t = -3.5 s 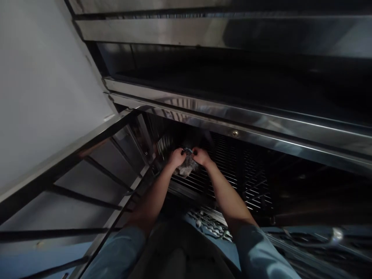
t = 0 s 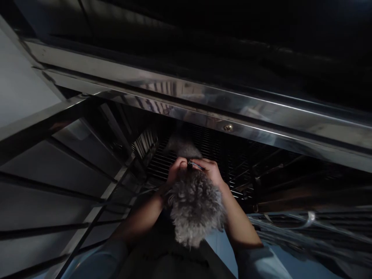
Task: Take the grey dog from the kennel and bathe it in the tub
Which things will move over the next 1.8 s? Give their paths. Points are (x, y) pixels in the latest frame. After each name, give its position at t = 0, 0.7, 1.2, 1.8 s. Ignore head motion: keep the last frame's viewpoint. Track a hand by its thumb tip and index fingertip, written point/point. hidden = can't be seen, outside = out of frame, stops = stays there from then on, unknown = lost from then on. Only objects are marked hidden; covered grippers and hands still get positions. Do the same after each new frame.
small grey dog: (192, 192) (199, 186) (199, 196) (197, 192)
right hand: (189, 164)/(186, 163) (189, 164)/(184, 162) (192, 173)/(190, 169) (198, 171)/(197, 171)

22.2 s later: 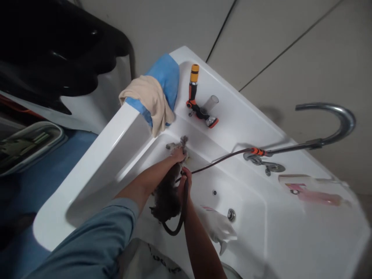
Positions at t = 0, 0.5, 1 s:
left hand: (185, 155)/(182, 151) (188, 144)/(187, 147) (187, 153)/(189, 154)
right hand: (184, 176)/(181, 169) (193, 161)/(188, 156) unknown

